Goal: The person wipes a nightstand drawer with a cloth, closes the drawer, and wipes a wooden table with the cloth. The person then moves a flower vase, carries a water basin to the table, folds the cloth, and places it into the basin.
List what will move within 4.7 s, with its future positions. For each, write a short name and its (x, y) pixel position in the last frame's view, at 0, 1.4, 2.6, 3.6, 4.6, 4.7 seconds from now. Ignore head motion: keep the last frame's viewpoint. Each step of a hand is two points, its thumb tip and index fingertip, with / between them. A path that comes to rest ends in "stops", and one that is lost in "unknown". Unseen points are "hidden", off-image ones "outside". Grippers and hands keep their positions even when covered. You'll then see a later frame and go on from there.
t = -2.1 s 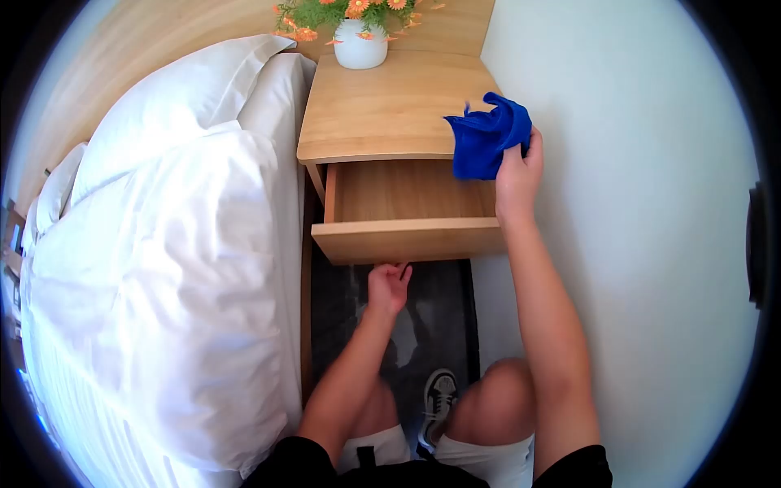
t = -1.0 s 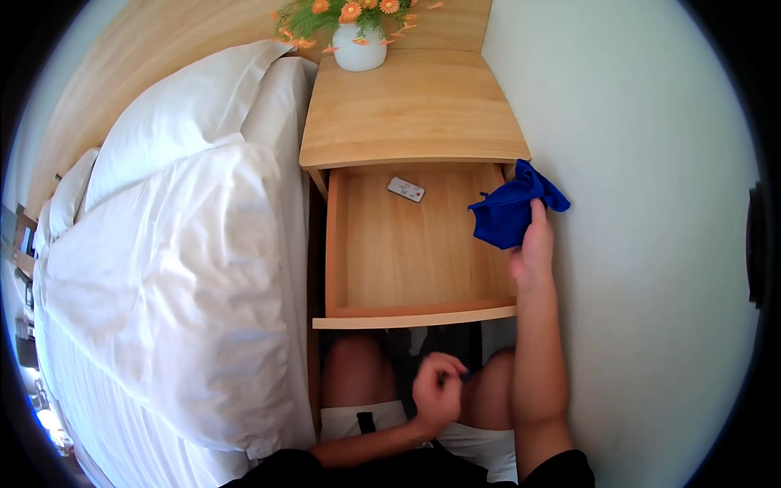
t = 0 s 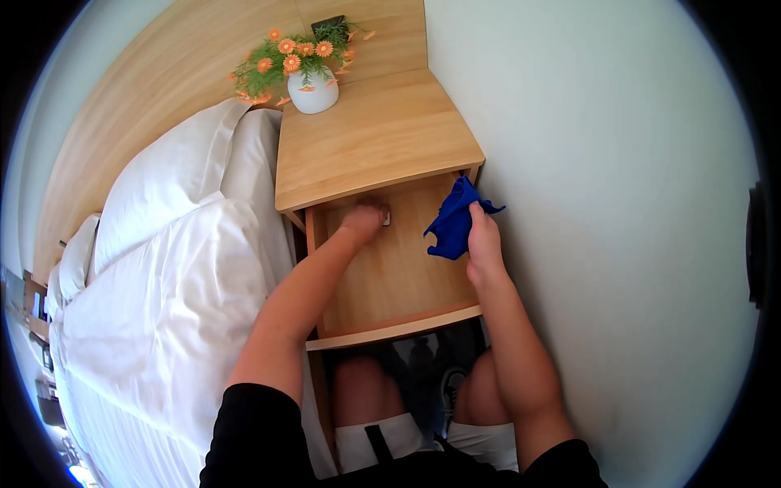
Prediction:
blue cloth: (456, 220) (429, 224) (417, 232) (428, 247) (396, 217) (390, 217)
small white remote control: (384, 216) (349, 173) stops
left hand: (376, 226)/(385, 210) (346, 185)/(346, 166) (389, 226)/(387, 227) (380, 255)/(383, 221) (412, 304)/(409, 305) (412, 304)/(409, 305)
right hand: (473, 202)/(459, 202) (446, 203)/(432, 205) (458, 206)/(460, 206) (410, 205)/(415, 199) (352, 218)/(350, 200) (346, 220)/(341, 202)

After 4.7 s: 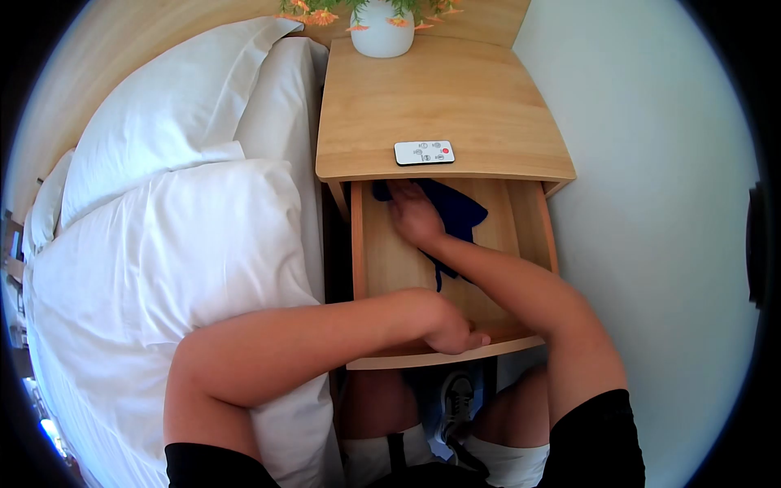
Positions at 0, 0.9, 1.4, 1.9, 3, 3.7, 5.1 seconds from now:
blue cloth: (449, 212) (436, 217) (448, 227) (435, 230) (429, 215) (492, 240) (459, 227)
right hand: (393, 203)/(391, 178) (387, 233)/(376, 210) (397, 210)/(395, 192) (388, 254)/(374, 232) (384, 235)/(374, 212) (476, 191)/(500, 180) (440, 233)/(461, 202)

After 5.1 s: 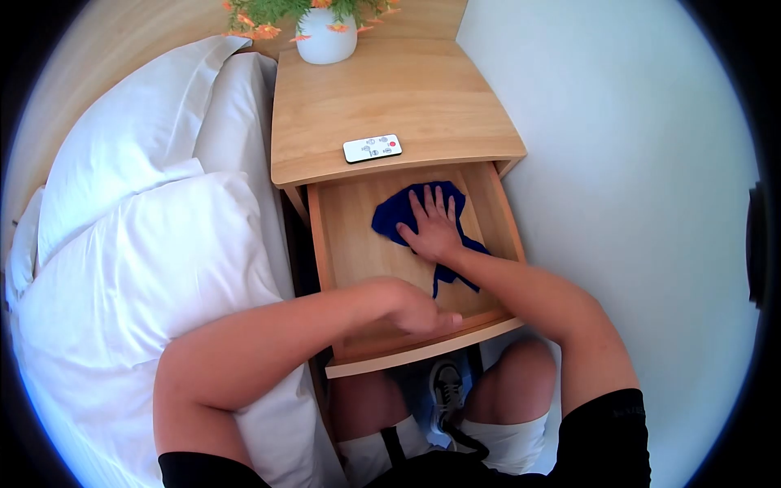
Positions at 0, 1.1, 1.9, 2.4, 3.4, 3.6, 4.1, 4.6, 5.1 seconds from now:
blue cloth: (417, 216) (412, 200) (367, 174) (442, 189) (360, 262) (374, 291) (383, 289) (462, 241) (383, 289)
left hand: (459, 323)/(439, 310) (398, 231)/(385, 188) (395, 261)/(382, 226) (396, 257)/(387, 226) (360, 235)/(356, 232) (362, 241)/(357, 237) (353, 242)/(358, 242) stops
right hand: (399, 225)/(417, 192) (435, 164)/(448, 153) (378, 190)/(355, 175) (435, 179)/(437, 164) (349, 264)/(337, 244) (358, 298)/(344, 283) (404, 321)/(384, 320) (465, 244)/(448, 236) (370, 297)/(350, 283)

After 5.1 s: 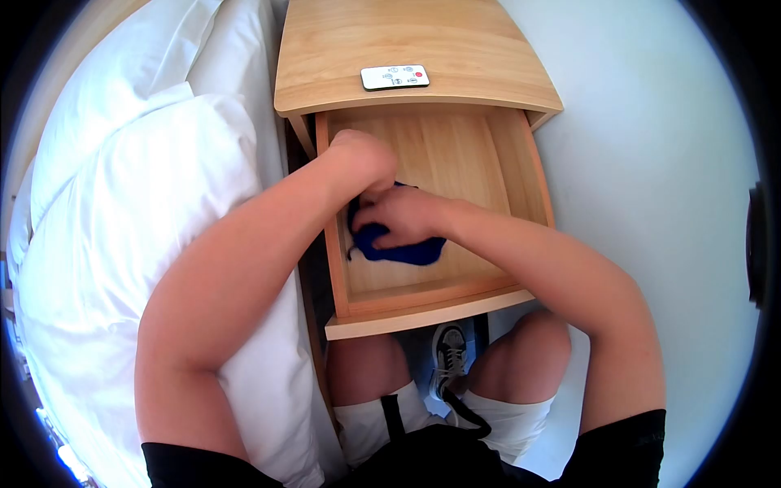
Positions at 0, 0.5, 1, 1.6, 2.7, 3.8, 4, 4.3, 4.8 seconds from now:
blue cloth: (395, 238) (496, 220) (483, 197) (507, 253) (429, 280) (563, 177) (531, 141) (519, 127) (550, 234)
left hand: (362, 183)/(365, 183) (383, 171)/(402, 145) (379, 181)/(404, 147) (384, 180)/(399, 159) (383, 174)/(393, 160) (394, 177)/(401, 160) (393, 181)/(400, 162) (392, 176)/(406, 164) (393, 180)/(397, 164)
right hand: (380, 246)/(357, 229) (502, 227)/(484, 213) (487, 200)/(469, 173) (505, 263)/(486, 248) (425, 260)/(411, 266) (560, 181)/(559, 170) (525, 153)/(536, 128) (515, 148)/(521, 121) (548, 254)/(547, 231)

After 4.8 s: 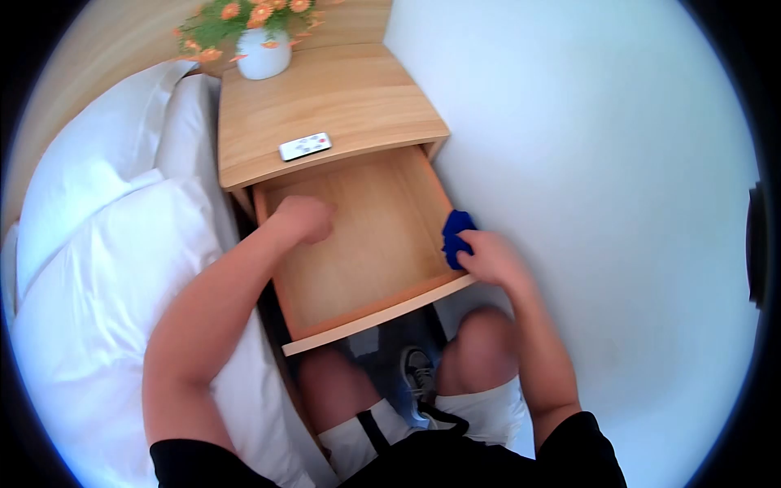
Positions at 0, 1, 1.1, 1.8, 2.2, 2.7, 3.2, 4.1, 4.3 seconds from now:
blue cloth: (458, 238) (278, 296) (278, 300) (466, 255) (464, 271) (319, 333) (460, 276) (406, 162) (401, 163)
wooden nightstand drawer: (362, 244) (362, 244) (362, 244) (362, 244) (362, 244) (362, 244) (362, 243) (331, 186) (333, 182)
left hand: (320, 227)/(323, 214) (351, 204)/(365, 199) (349, 209)/(363, 204) (410, 261)/(417, 250) (377, 296)/(375, 282) (337, 253)/(355, 236) (358, 274)/(369, 263) (319, 232)/(331, 216) (321, 264)/(329, 253)
right hand: (459, 254)/(456, 237) (302, 324)/(282, 315) (310, 331)/(288, 324) (471, 249)/(463, 242) (465, 276)/(474, 258) (308, 369)/(291, 351) (435, 297)/(452, 274) (379, 173)/(414, 153) (368, 172)/(402, 155)

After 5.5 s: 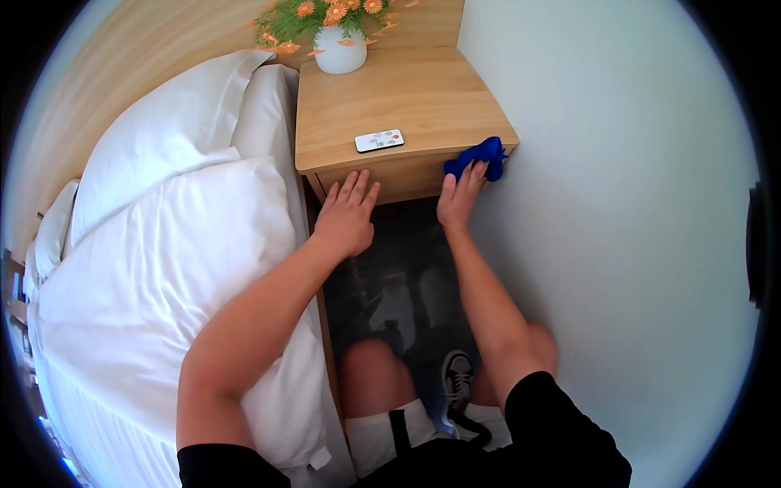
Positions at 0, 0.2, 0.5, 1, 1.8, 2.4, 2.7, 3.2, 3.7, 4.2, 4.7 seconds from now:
blue cloth: (477, 160) (465, 166) (389, 187) (465, 180) (414, 201) (507, 147) (445, 152) (399, 182) (372, 239) (372, 233) (381, 244)
wooden nightstand drawer: (403, 178) (403, 178) (403, 178) (403, 178) (403, 178) (403, 178) (403, 178) (403, 178) (403, 178) (410, 177) (417, 196)
right hand: (446, 175)/(471, 157) (438, 175)/(457, 162) (366, 212)/(368, 194) (439, 185)/(460, 178) (441, 189)/(424, 186) (481, 147)/(501, 138) (413, 173)/(429, 154) (416, 164)/(406, 162) (403, 167)/(411, 151) (457, 189)/(425, 192) (472, 212)/(475, 219)

